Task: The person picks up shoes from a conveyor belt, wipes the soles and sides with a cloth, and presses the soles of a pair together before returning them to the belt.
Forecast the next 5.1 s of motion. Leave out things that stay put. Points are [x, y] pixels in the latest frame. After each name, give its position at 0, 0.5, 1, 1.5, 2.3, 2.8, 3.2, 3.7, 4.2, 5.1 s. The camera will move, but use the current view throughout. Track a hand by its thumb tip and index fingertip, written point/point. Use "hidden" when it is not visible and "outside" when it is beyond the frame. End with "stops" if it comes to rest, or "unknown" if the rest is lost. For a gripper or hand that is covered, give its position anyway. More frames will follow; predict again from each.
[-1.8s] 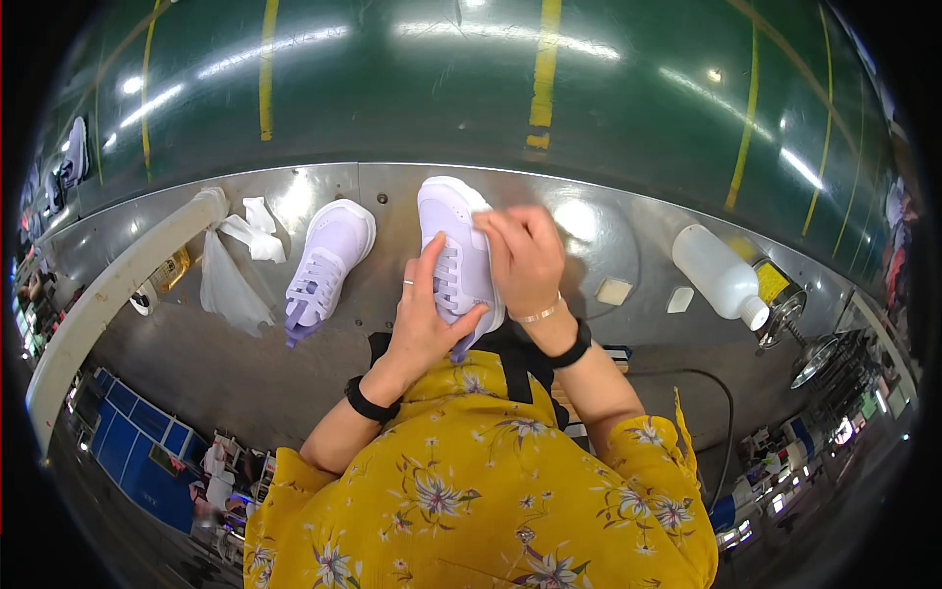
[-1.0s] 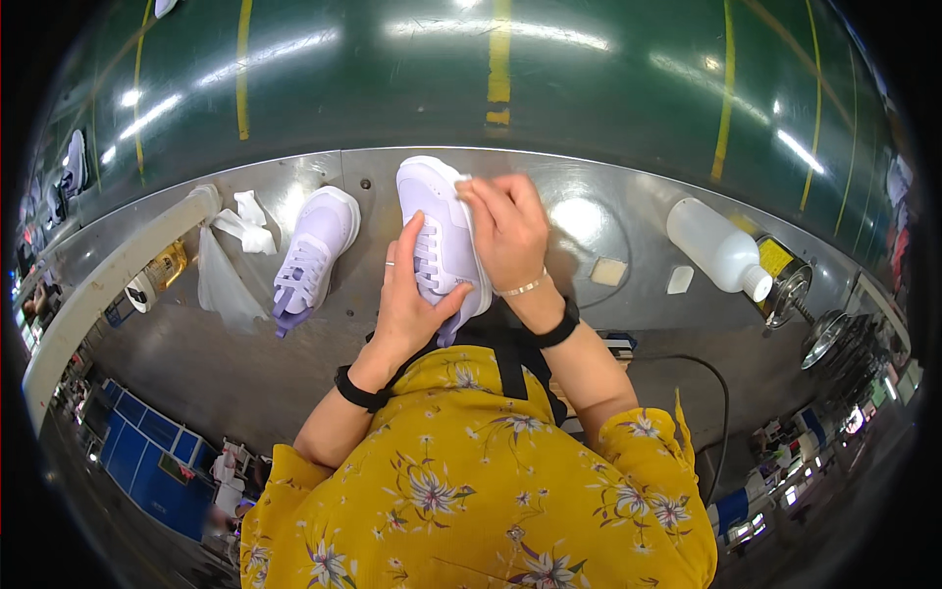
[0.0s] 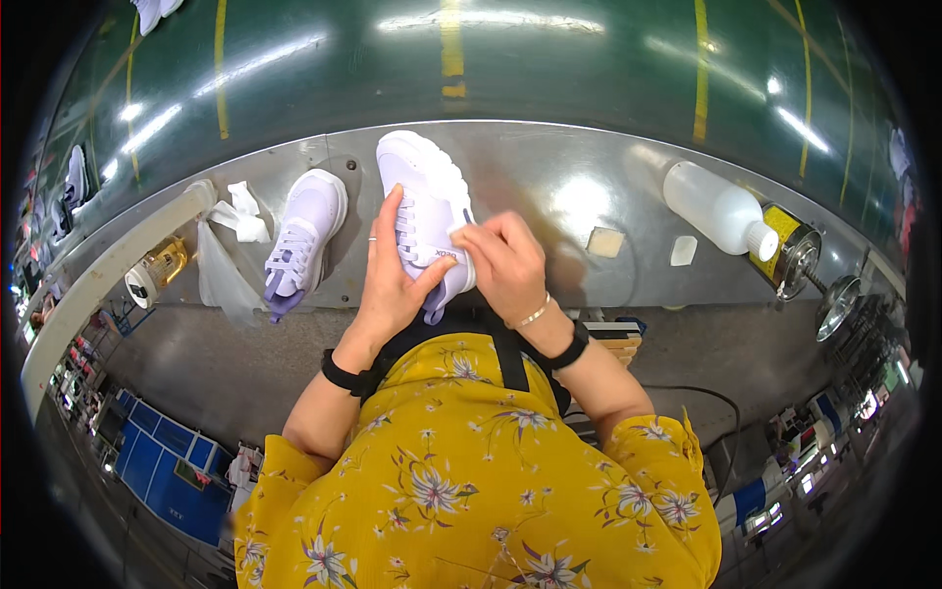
lavender sneaker: [425, 216] [428, 215] [426, 217] [430, 215] [379, 226] [379, 214] [253, 56] [240, 31] [229, 33] [229, 33]
lavender sneaker: [305, 239] [305, 239] [305, 239] [305, 239] [305, 239] [316, 196] [200, 71] [194, 51] [185, 59] [185, 59]
white wiping cloth: [471, 224] [533, 205] [533, 222] [465, 256] [530, 193] [580, 224] stops
left hand: [450, 265]/[398, 188] [447, 259]/[397, 185] [449, 260]/[397, 185] [453, 263]/[396, 186] [310, 303]/[270, 262] [368, 257]/[342, 212] [247, 127]/[219, 79] [225, 75]/[221, 69] [163, 39]/[161, 40] outside
right hand: [462, 235]/[462, 226] [461, 211]/[460, 205] [464, 225]/[463, 218] [473, 259]/[470, 253] [532, 224]/[524, 210] [428, 261]/[424, 252] [434, 199]/[446, 217] [437, 194]/[450, 220] [454, 196]/[465, 226] [493, 215]/[502, 236]

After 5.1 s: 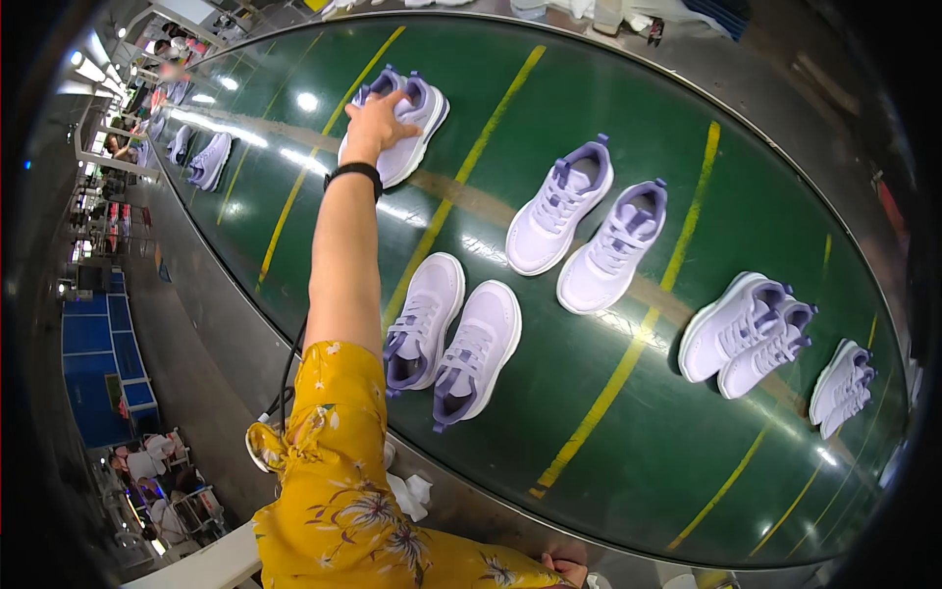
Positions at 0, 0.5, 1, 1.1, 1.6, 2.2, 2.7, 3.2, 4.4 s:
lavender sneaker: [371, 106] [380, 134] [576, 547] [548, 554] [561, 573] [569, 577] [569, 574] [570, 573] [580, 582]
lavender sneaker: [415, 125] [447, 175] [529, 544] [507, 546] [501, 553] stops
white wiping cloth: [593, 574] [593, 574] [593, 574] [593, 574] [605, 565] [593, 567] [597, 559] [595, 571] [613, 542]
left hand: [414, 132]/[405, 100] [439, 196]/[415, 152] [497, 567]/[513, 573] [475, 566]/[483, 565] [541, 588]/[561, 577] [561, 588]/[568, 568] [559, 586]/[568, 570] [558, 586]/[568, 570] outside/[575, 581]
right hand: [547, 552]/[544, 563] [547, 542]/[538, 555] [567, 562]/[556, 568] [580, 570]/[570, 574] [602, 575]/[609, 575] [593, 579]/[600, 578] [599, 568]/[601, 567] [590, 577]/[593, 577] [619, 551]/[618, 546]

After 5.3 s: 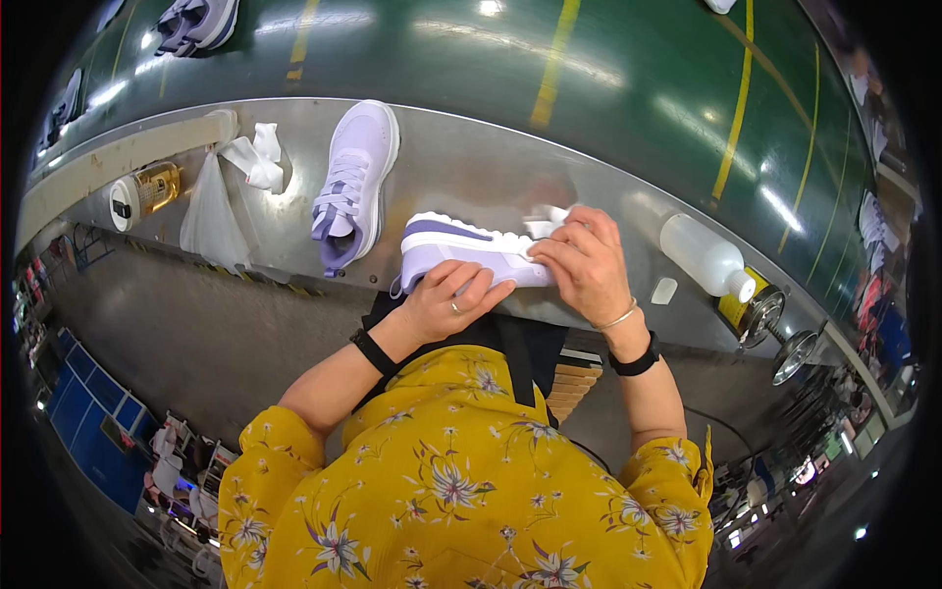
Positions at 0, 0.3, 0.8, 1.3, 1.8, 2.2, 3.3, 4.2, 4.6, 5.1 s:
lavender sneaker: [471, 253] [468, 253] [468, 253] [461, 254] [467, 254] [470, 253] [483, 251] [485, 248] [488, 236] [487, 206]
white wiping cloth: [546, 222] [529, 216] [544, 220] [530, 216] [528, 223] [548, 234] [719, 281] [743, 285] [691, 303] [721, 291]
white plastic bottle: [704, 256] [704, 256] [704, 256] [704, 256] [704, 256] [704, 256] [704, 256] [704, 256] [706, 256] [686, 240]
left hand: [481, 295]/[507, 283] [482, 293]/[507, 282] [485, 290]/[509, 279] [490, 294]/[511, 289] [489, 293]/[511, 288] [484, 294]/[510, 286] [471, 280]/[509, 273] [466, 279]/[499, 273] [460, 265]/[500, 246] [458, 229]/[498, 203]
right hand: [547, 258]/[542, 250] [535, 260]/[529, 251] [542, 258]/[532, 249] [529, 263]/[515, 252] [541, 269]/[528, 256] [548, 272]/[540, 264] [747, 289]/[756, 282] [738, 296]/[748, 284] [699, 265]/[732, 280] [732, 282]/[734, 283]

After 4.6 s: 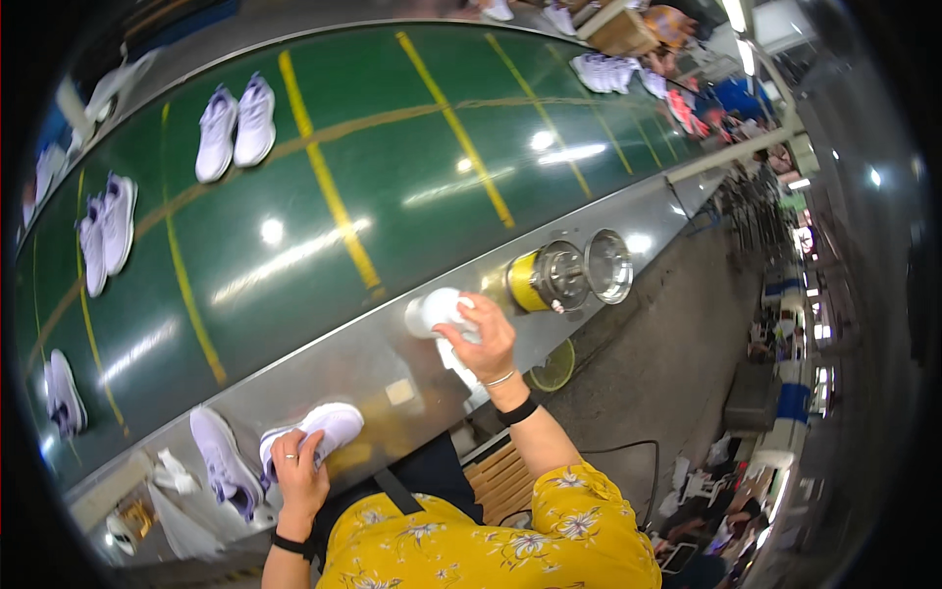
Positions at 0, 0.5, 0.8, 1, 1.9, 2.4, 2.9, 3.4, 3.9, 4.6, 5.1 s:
lavender sneaker: [312, 436] [299, 421] [305, 412] [304, 416] [304, 415] [303, 413] [299, 411] [297, 410] [298, 409] [299, 412] [241, 445]
white wiping cloth: [456, 353] [493, 310] [469, 339] [519, 302] [476, 319] [359, 398] [344, 403] [367, 403] [360, 397] [368, 398] [343, 436]
white plastic bottle: [440, 312] [436, 312] [460, 291] [461, 298] [442, 303] [359, 346] stops
left hand: [317, 464]/[318, 437] [296, 445]/[296, 414] [307, 436]/[308, 407] [308, 438]/[310, 406] [309, 442]/[316, 413] [315, 449]/[317, 416] [312, 446]/[320, 417] [310, 443]/[319, 418] [312, 442]/[319, 419] [312, 449]/[322, 421] [275, 456]/[272, 434]
right hand: [439, 325]/[463, 307] [488, 297]/[501, 291] [507, 298]/[488, 289] [510, 292]/[519, 285] [480, 313]/[478, 300] [367, 402]/[362, 394] [352, 404]/[344, 398] [356, 409]/[355, 402] [347, 402]/[344, 396] [353, 405]/[351, 401] [334, 419]/[332, 416]

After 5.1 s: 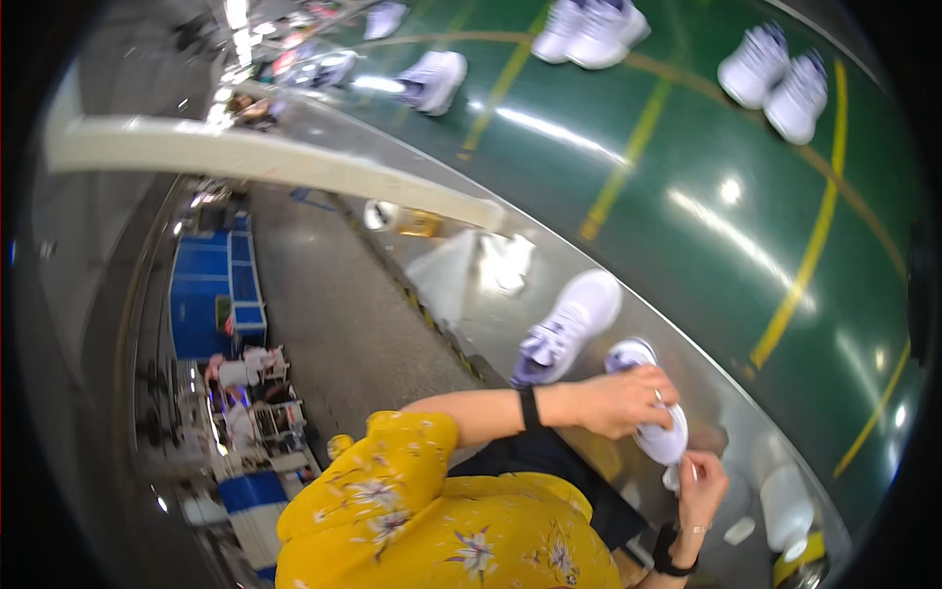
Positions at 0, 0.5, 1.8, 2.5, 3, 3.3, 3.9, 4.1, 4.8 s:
lavender sneaker: [570, 325] [570, 325] [597, 369] [602, 380] [620, 338] [615, 338] [607, 349] [614, 348] [606, 351]
white wiping cloth: [673, 476] [703, 474] [624, 350] [631, 345] [678, 316] [705, 339] [624, 335] [641, 334] [615, 333]
left hand: [639, 427]/[670, 427] [634, 375]/[645, 327] [587, 382]/[589, 327] [587, 398]/[589, 341] [586, 382]/[600, 325] [598, 369]/[628, 352] [603, 380]/[627, 370] stops
right hand: [688, 461]/[690, 458] [724, 432]/[728, 425] [622, 346]/[630, 329] [630, 338]/[634, 334] [673, 303]/[675, 299] [701, 324]/[704, 316] [628, 335]/[627, 328] [641, 334]/[640, 328] [622, 333]/[620, 325]

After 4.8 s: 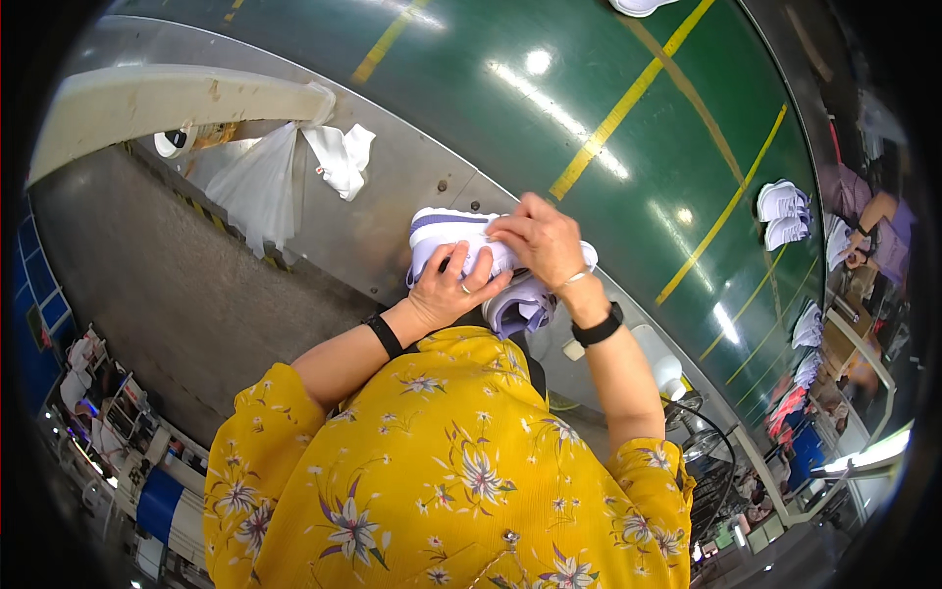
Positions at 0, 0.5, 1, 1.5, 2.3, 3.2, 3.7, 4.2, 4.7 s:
lavender sneaker: [468, 244] [486, 240] [484, 231] [485, 233] [473, 247] [477, 250] [486, 252] [491, 253] [508, 237]
white wiping cloth: [493, 236] [554, 239] [518, 220] [504, 218] [557, 214] [530, 240] [573, 245] [602, 279] [612, 298]
left hand: [484, 279]/[508, 270] [481, 276]/[511, 271] [499, 272]/[519, 265] [499, 275]/[519, 270] [489, 289]/[507, 288] [490, 293]/[508, 290] [491, 294]/[511, 294] [484, 288]/[509, 291] [482, 258]/[518, 255]
right hand: [500, 235]/[498, 227] [554, 238]/[553, 227] [526, 227]/[524, 219] [510, 222]/[506, 215] [517, 251]/[515, 240] [533, 258]/[533, 247] [552, 277]/[554, 264] [586, 293]/[590, 285] [592, 309]/[597, 302]

